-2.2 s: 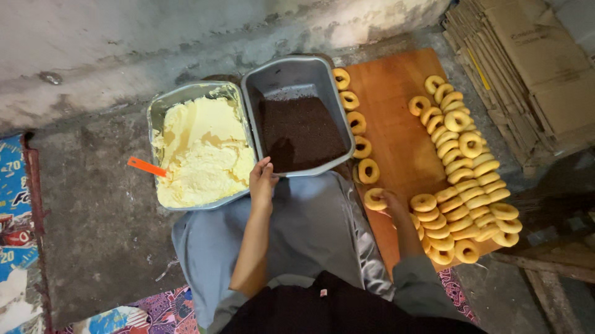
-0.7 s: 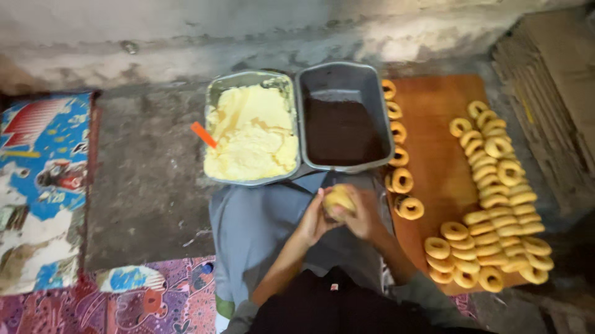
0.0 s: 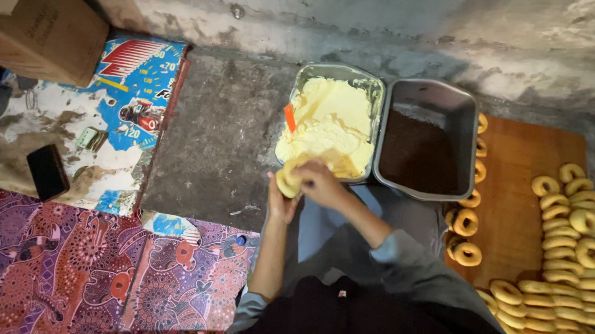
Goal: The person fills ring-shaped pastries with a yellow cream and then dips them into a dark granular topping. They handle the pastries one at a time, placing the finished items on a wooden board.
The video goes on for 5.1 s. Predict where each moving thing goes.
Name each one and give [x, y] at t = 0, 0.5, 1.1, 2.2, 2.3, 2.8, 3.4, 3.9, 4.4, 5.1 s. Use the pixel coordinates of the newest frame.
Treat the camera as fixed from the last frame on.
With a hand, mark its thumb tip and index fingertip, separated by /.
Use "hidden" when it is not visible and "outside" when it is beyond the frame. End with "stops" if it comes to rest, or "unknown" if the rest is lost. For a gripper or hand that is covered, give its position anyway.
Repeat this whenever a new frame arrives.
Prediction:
ring pastry: [297, 169] [293, 172] [334, 168] [445, 168] [434, 164] [496, 222] [496, 267] [491, 261] stops
ring pastry: [285, 184] [286, 183] [305, 182] [407, 169] [406, 172] [484, 225] hidden hidden hidden hidden
ring pastry: hidden hidden hidden hidden hidden hidden hidden hidden [397, 226] [305, 182]
ring pastry: hidden hidden hidden hidden hidden hidden hidden hidden [372, 218] [293, 199]
left hand: [269, 176]/[289, 170] [272, 177]/[290, 170] [286, 177]/[302, 170] [392, 167]/[402, 167] [401, 166]/[411, 165] [403, 181]/[407, 177] [307, 198]/[321, 194] [309, 200]/[322, 195] [365, 224]/[370, 214] [282, 194]/[286, 185]
right hand: [303, 185]/[297, 175] [302, 187]/[297, 176] [329, 183]/[328, 171] [443, 178]/[449, 165] [431, 177]/[437, 165] [506, 226]/[497, 217] [504, 265]/[507, 265] [513, 295]/[522, 292] [406, 220]/[394, 207] [308, 192]/[307, 175]

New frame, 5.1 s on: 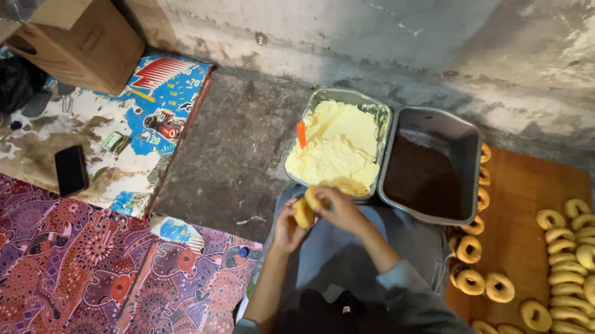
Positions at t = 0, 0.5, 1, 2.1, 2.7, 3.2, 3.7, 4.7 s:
ring pastry: [315, 198] [296, 187] [310, 180] [379, 189] [444, 200] [429, 182] [518, 249] [497, 258]
ring pastry: [302, 213] [292, 198] [299, 195] [346, 199] [411, 198] [413, 191] hidden hidden
ring pastry: [535, 315] [535, 315] [535, 315] [535, 315] [535, 315] [535, 315] [535, 315] [538, 332]
left hand: [293, 208]/[297, 200] [280, 191]/[295, 185] [284, 190]/[296, 182] [333, 196]/[343, 189] [413, 196]/[413, 189] [409, 186]/[419, 185] [386, 191]/[389, 189] [360, 198]/[366, 198]
right hand: [318, 208]/[317, 191] [301, 199]/[298, 190] [312, 196]/[307, 185] [381, 207]/[378, 195] [461, 204]/[456, 197] [441, 190]/[452, 177] [531, 247]/[526, 246] [537, 318]/[556, 319]

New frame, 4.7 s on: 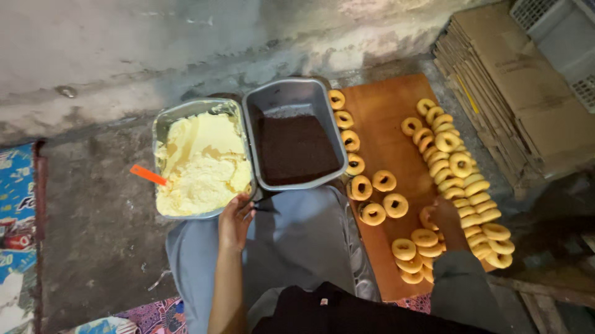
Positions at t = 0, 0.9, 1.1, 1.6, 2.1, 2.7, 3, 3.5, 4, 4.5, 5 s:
ring pastry: [429, 217] [312, 220] [255, 220] [183, 248] [186, 196] [172, 223] [187, 190] [176, 219] [227, 182] [309, 151] [284, 139]
ring pastry: hidden hidden [235, 240] [191, 254] [185, 238] [185, 233] [187, 227] [195, 229] [228, 205] [283, 139] [284, 154]
left hand: [234, 201]/[242, 196] [272, 232]/[283, 226] [214, 229]/[233, 216] [172, 246]/[180, 228] [162, 243]/[180, 228] [170, 237]/[182, 221] [175, 239]/[181, 225] [183, 235]/[190, 221] [214, 215]/[222, 204] [284, 144]/[282, 142] [275, 158]/[282, 152]
right hand: [420, 209]/[431, 201] [309, 229]/[311, 212] [256, 218]/[250, 206] [185, 242]/[181, 236] [189, 207]/[179, 201] [185, 233]/[174, 226] [187, 201]/[182, 195] [192, 229]/[180, 224] [237, 196]/[234, 188] [323, 151]/[319, 147] [291, 153]/[286, 142]

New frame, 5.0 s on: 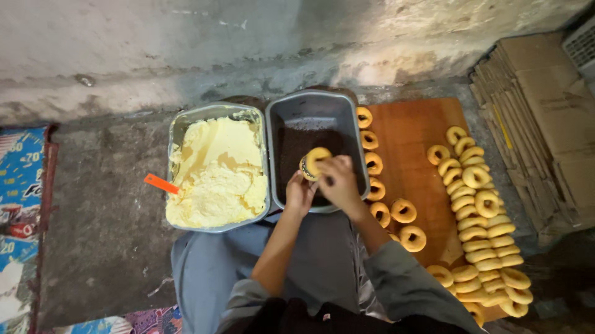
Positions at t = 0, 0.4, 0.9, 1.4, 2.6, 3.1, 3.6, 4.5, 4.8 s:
ring pastry: [319, 161] [365, 163] [401, 184] stops
ring pastry: [310, 169] [357, 169] hidden hidden hidden hidden hidden hidden hidden
ring pastry: [486, 203] [486, 203] [486, 203] [490, 194] [288, 207] [200, 206] [199, 218] [211, 234] [322, 185]
ring pastry: [476, 177] [476, 177] [476, 177] [476, 177] [264, 213] [206, 236] [215, 229] [237, 225] [287, 196]
left hand: [300, 173]/[308, 167] [328, 177]/[331, 170] [285, 203]/[288, 196] [283, 203]/[286, 196] [268, 222]/[249, 220] [168, 244]/[187, 236] [179, 243]/[196, 229] [206, 233]/[223, 220] [270, 203]/[279, 200]
right hand: [322, 175]/[319, 164] [368, 165]/[366, 159] [406, 176]/[408, 172] [484, 176]/[492, 177] [295, 210]/[294, 200] [206, 217]/[200, 212] [211, 229]/[203, 223] [232, 241]/[225, 235] [326, 191]/[324, 185]

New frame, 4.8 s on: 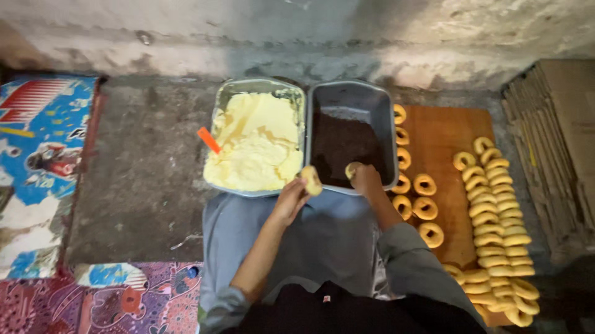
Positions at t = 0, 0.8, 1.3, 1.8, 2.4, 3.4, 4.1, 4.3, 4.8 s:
ring pastry: [353, 171] [361, 152] [404, 154] [423, 162] stops
ring pastry: [311, 181] [337, 162] [385, 166] hidden hidden hidden hidden hidden hidden
ring pastry: hidden hidden hidden hidden hidden [456, 274] [451, 252] [352, 231] [262, 213]
ring pastry: hidden hidden hidden hidden hidden hidden hidden [342, 231] [252, 221]
left hand: [303, 178]/[311, 178] [335, 160]/[344, 155] [351, 157]/[354, 155] [320, 164]/[320, 161] [312, 180]/[316, 176] [290, 198]/[297, 195] [316, 211]/[322, 209] [333, 216]/[340, 210] [240, 209]/[256, 198]
right hand: [354, 178]/[353, 172] [364, 165]/[363, 156] [419, 154]/[407, 149] [434, 157]/[435, 157] [476, 269]/[497, 280] [451, 261]/[481, 276] [434, 246]/[459, 251] [340, 240]/[355, 223] [266, 218]/[261, 209]

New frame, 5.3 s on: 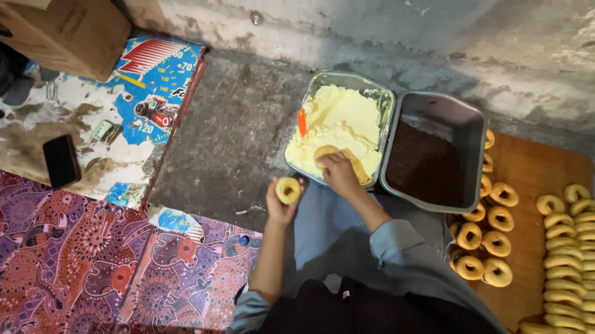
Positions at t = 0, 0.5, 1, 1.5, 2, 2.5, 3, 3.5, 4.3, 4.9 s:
ring pastry: [326, 156] [308, 166] [312, 170] [310, 174] [369, 171] [447, 185] [445, 174] [515, 232] [535, 287] [535, 287]
ring pastry: [288, 190] [294, 184] [298, 185] [298, 187] [342, 187] [412, 183] [417, 182] [506, 236] hidden hidden
left hand: [272, 177]/[289, 178] [276, 179]/[295, 173] [283, 184]/[297, 175] [286, 187]/[299, 178] [329, 186]/[340, 180] [412, 183]/[412, 174] [411, 179]/[422, 176] [436, 190]/[425, 175] [379, 188]/[375, 178] [419, 227]/[420, 221]
right hand: [325, 169]/[319, 160] [310, 183]/[306, 173] [312, 183]/[309, 174] [316, 187]/[310, 178] [369, 177]/[369, 169] [464, 189]/[458, 181] [440, 185]/[445, 174] [525, 240]/[514, 232] [559, 330]/outside [504, 266]/[505, 263]

